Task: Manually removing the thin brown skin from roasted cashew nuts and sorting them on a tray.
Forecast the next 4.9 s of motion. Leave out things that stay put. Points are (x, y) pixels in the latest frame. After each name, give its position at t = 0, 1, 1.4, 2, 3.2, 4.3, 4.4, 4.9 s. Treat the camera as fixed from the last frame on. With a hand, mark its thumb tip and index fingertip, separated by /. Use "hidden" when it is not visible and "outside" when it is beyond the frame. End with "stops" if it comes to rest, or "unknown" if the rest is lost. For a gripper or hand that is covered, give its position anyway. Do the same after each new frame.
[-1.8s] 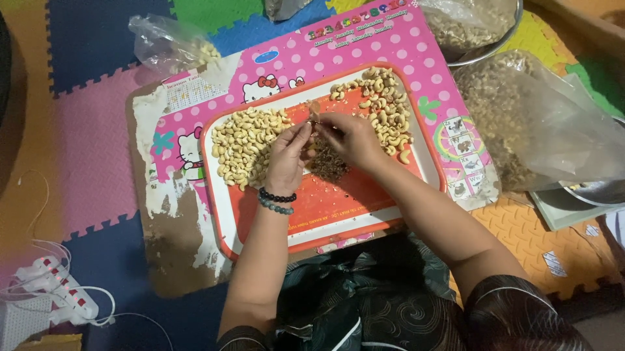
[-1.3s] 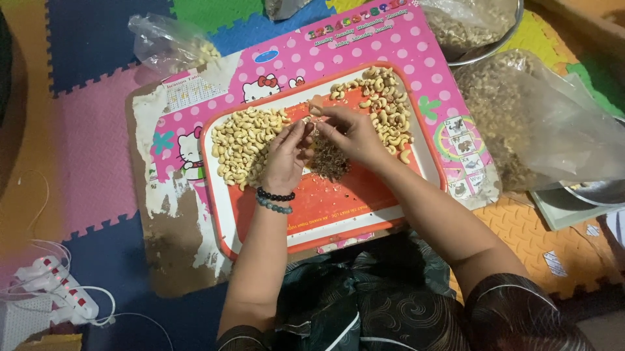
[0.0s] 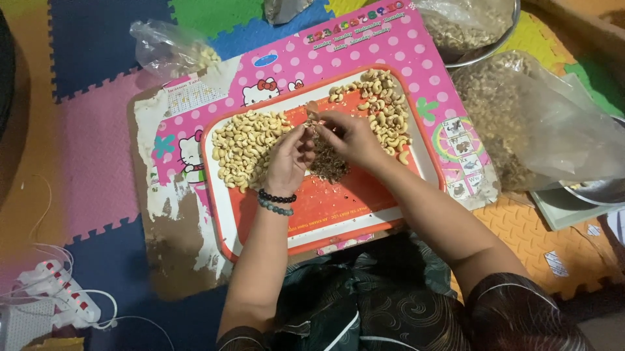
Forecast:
small dark-handled peeling knife: (321, 123) (417, 128) (323, 121) (320, 128) (320, 126) (327, 122) stops
cashew nut: (309, 124) (283, 131) hidden hidden hidden hidden hidden hidden
left hand: (301, 124)/(305, 129) (292, 131)/(287, 116) (311, 135)/(311, 126) (299, 127)/(301, 122) (308, 129)/(303, 124) (309, 133)/(306, 124) (310, 134)/(306, 123) (301, 128)/(306, 121)
right hand: (320, 129)/(314, 119) (364, 109)/(363, 84) (311, 132)/(312, 102) (313, 136)/(309, 123) (316, 131)/(311, 120) (322, 126)/(317, 117) (319, 126)/(315, 115) (323, 125)/(319, 112)

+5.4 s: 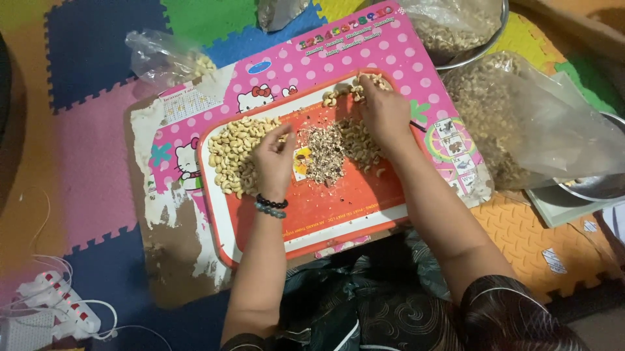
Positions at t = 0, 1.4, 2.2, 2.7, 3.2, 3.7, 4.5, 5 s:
small dark-handled peeling knife: (417, 126) (314, 125) (316, 122) (318, 121) (312, 127) stops
left hand: (292, 133)/(289, 123) (299, 130)/(297, 126) (300, 132)/(298, 129) (296, 129)/(297, 129) (291, 129)/(291, 124) (294, 129)/(296, 120) (298, 128)/(305, 128) (294, 126)/(307, 133)
right hand: (364, 103)/(363, 80) (311, 134)/(305, 122) (316, 132)/(306, 124) (310, 127)/(306, 113) (312, 131)/(305, 121) (309, 135)/(304, 126) (317, 134)/(309, 124) (324, 132)/(314, 127)

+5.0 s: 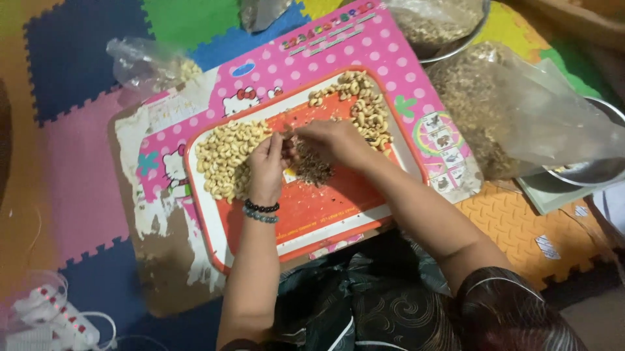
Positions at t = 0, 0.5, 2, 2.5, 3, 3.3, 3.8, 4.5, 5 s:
small dark-handled peeling knife: (299, 136) (297, 135) (297, 136) (400, 120) (313, 123) (313, 123) (317, 121) (320, 121) (316, 124)
cashew nut: (283, 136) (283, 134) (283, 135) (251, 138) hidden hidden hidden hidden hidden
left hand: (277, 134)/(290, 140) (276, 133)/(287, 133) (278, 134)/(287, 136) (263, 133)/(252, 118) (295, 137)/(294, 128) (290, 138)/(289, 129) (296, 142)/(293, 129) (287, 138)/(286, 128) (289, 140)/(290, 133)
right hand: (307, 139)/(296, 134) (296, 143)/(289, 131) (300, 140)/(289, 130) (343, 101)/(341, 77) (300, 134)/(301, 97) (295, 134)/(298, 103) (292, 139)/(301, 85) (298, 134)/(307, 79) (291, 136)/(296, 87)

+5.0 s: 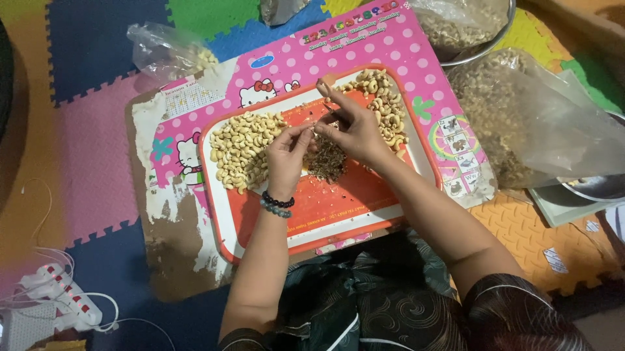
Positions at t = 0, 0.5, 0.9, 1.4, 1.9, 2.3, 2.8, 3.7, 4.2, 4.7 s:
left hand: (308, 132)/(309, 126) (306, 132)/(308, 131) (313, 135)/(310, 126) (314, 134)/(311, 126) (318, 152)/(318, 141) (308, 131)/(307, 126) (312, 132)/(313, 130) (309, 130)/(309, 136) (303, 128)/(307, 133) (302, 126)/(307, 129)
right hand: (311, 128)/(320, 79) (310, 129)/(322, 75) (321, 123)/(326, 84) (314, 128)/(321, 87) (329, 123)/(332, 86) (317, 128)/(318, 90) (316, 130)/(319, 91) (312, 134)/(314, 85) stops

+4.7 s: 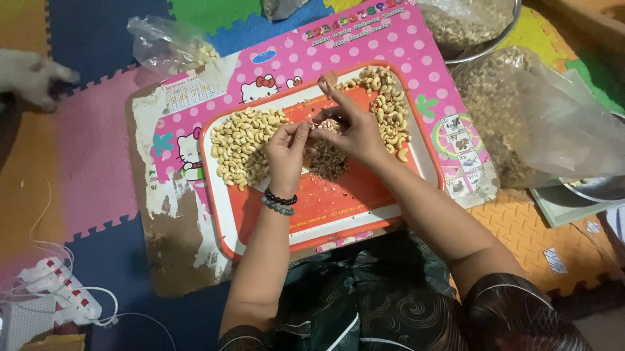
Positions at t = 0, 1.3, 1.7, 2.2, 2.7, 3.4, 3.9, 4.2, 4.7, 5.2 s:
small dark-handled peeling knife: (337, 116) (336, 115) (336, 119) (342, 114) (345, 110) (403, 105) (347, 89) (333, 105) (321, 118) (319, 120)
cashew nut: hidden hidden hidden hidden hidden hidden hidden (313, 121) (299, 125) (308, 124)
left hand: (304, 123)/(309, 127) (304, 125)/(310, 124) (311, 128)/(312, 129) (303, 126)/(309, 128) (302, 126)/(304, 120) (318, 123)/(319, 117) (306, 118)/(299, 110) (309, 128)/(309, 114) (295, 129)/(297, 121) (306, 130)/(298, 121)
right hand: (312, 132)/(322, 83) (310, 131)/(318, 84) (313, 132)/(315, 91) (324, 116)/(328, 78) (323, 115)/(329, 75) (350, 91)/(339, 65) (346, 110)/(342, 74) (311, 124)/(316, 76) (319, 122)/(310, 104) (313, 124)/(308, 110)

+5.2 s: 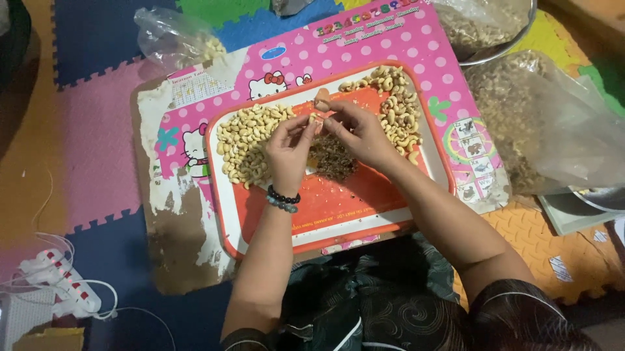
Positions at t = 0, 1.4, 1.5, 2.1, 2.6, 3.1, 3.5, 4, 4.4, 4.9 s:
left hand: (314, 125)/(307, 116) (309, 122)/(310, 115) (309, 123)/(311, 115) (302, 121)/(304, 110) (308, 121)/(307, 113) (314, 123)/(313, 112) stops
right hand: (323, 120)/(318, 105) (333, 119)/(329, 98) (329, 126)/(326, 106) (323, 135)/(318, 116) (325, 126)/(320, 112) (324, 125)/(320, 111) (324, 128)/(320, 111) (325, 130)/(320, 111) (327, 129)/(320, 112) (331, 129)/(323, 118)

